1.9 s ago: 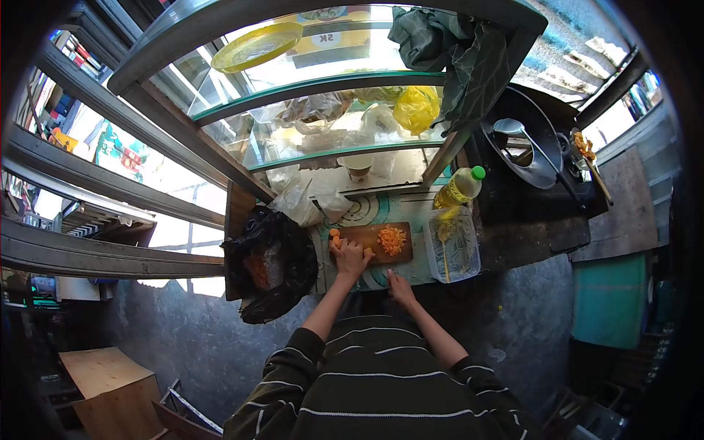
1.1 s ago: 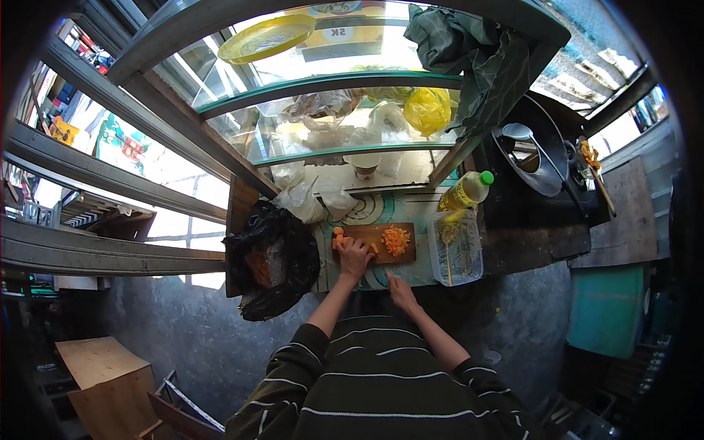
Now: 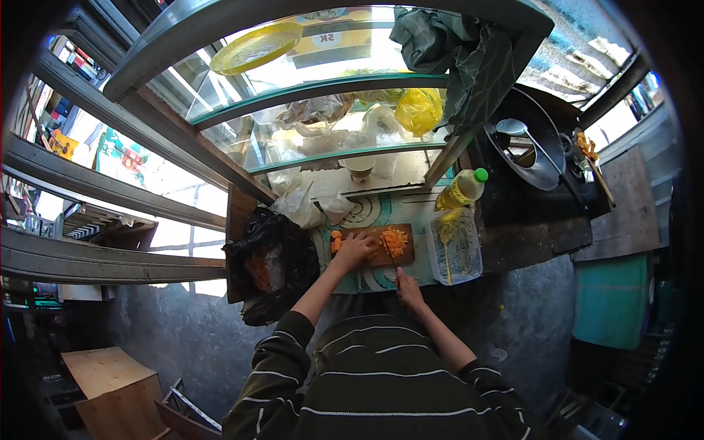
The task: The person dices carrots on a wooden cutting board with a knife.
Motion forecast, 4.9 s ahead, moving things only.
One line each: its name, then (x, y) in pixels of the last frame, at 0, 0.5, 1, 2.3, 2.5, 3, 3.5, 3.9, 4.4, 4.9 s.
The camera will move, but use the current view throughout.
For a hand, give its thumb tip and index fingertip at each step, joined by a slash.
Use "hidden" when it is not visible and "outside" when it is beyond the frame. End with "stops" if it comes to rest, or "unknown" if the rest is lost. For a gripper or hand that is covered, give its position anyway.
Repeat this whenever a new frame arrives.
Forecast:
right hand: (399, 269)/(398, 285) (392, 271)/(395, 285) (393, 276)/(393, 286) (385, 264)/(388, 276) (387, 264)/(392, 276) (387, 268)/(389, 281) stops

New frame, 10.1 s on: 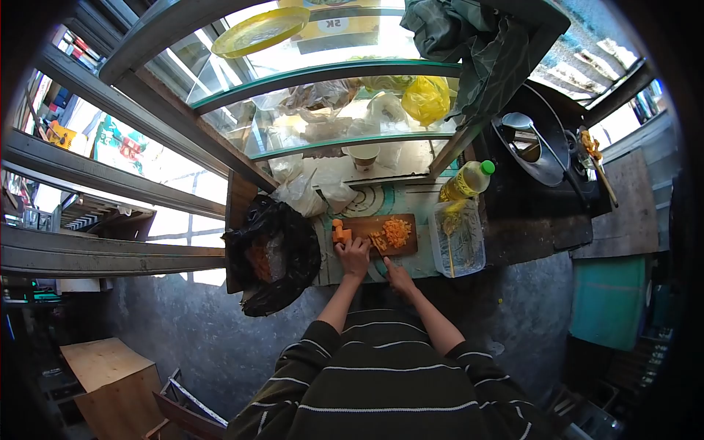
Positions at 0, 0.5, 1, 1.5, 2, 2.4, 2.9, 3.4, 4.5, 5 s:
kitchen knife: (380, 252) (399, 250) (407, 255) (390, 242) (412, 238) (428, 258) (425, 262) (424, 265) (426, 270) (421, 249)
diced carrots: (397, 231) (397, 231) (397, 231) (398, 232) (397, 233) (406, 230) (402, 230) (381, 224) (459, 223) (459, 224)
left hand: (368, 245)/(367, 242) (394, 238)/(386, 230) (380, 229)/(378, 224) (338, 239)/(337, 235) (397, 243)/(389, 220) (414, 233)/(410, 210) (403, 232)/(410, 222) (383, 222)/(387, 214) (471, 221)/(466, 219) (458, 237)/(475, 223)
right hand: (386, 258)/(388, 282) (404, 258)/(409, 266) (415, 270)/(420, 275) (398, 257)/(398, 264) (416, 254)/(411, 261) (433, 275)/(427, 281) (431, 279)/(428, 284) (429, 278)/(424, 284) (423, 281)/(429, 281) (423, 264)/(427, 261)

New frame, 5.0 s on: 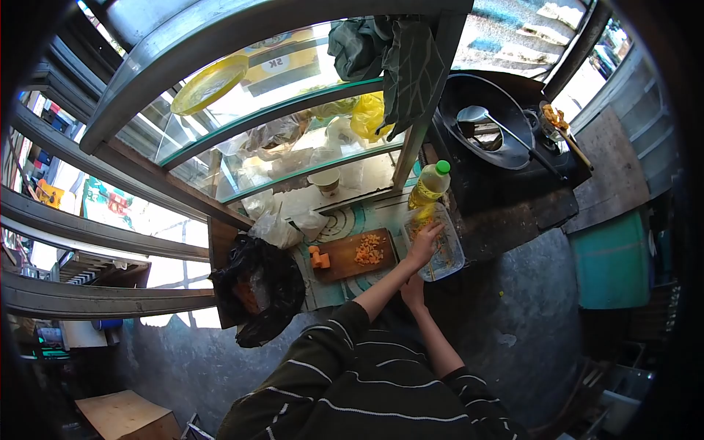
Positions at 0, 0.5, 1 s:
left hand: (429, 241)/(443, 223) (439, 240)/(437, 237) (367, 234)/(363, 226)

